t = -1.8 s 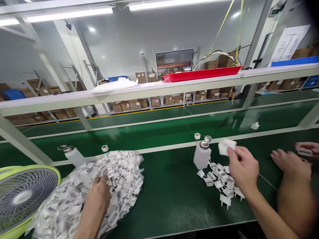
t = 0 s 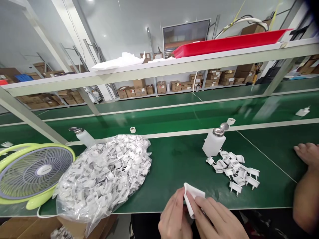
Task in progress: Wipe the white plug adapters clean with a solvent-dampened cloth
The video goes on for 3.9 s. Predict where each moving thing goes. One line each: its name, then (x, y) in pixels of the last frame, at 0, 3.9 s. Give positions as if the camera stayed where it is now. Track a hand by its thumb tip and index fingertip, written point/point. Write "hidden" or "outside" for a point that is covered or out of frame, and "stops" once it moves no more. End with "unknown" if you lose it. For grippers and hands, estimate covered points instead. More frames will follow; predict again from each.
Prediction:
white wiping cloth: (193, 197) (197, 212)
left hand: (176, 204)/(184, 190) (192, 221)/(190, 201)
right hand: (202, 214)/(188, 199) (198, 222)/(186, 207)

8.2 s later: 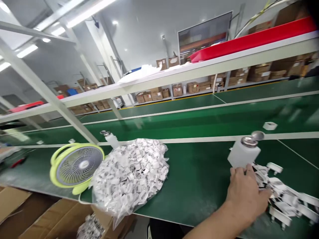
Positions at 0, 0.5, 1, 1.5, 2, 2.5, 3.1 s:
white wiping cloth: hidden hidden (301, 139) (248, 137) (251, 143) (213, 200) (215, 201)
white plug adapter: hidden hidden hidden (197, 189) (205, 196) stops
left hand: (239, 165)/(235, 160) (145, 169)/(142, 163) (142, 159)/(142, 164) (197, 195)/(201, 194) (199, 200)/(204, 183) (196, 199)/(209, 192) (196, 198)/(208, 191)

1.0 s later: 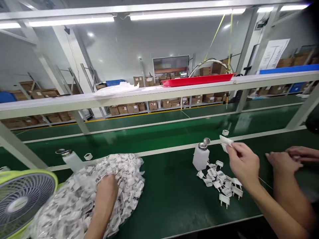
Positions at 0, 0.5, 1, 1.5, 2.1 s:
white wiping cloth: (226, 142) (203, 143) (204, 148) (184, 205) (187, 205)
white plug adapter: hidden (171, 198) (178, 204) stops
left hand: (115, 178)/(115, 185) (171, 204)/(175, 202) (174, 210)/(178, 190) (172, 210)/(182, 199) (171, 208)/(181, 198)
right hand: (225, 146)/(222, 147) (205, 151)/(203, 148) (208, 155)/(204, 156) (190, 219)/(178, 208) (191, 217)/(181, 209)

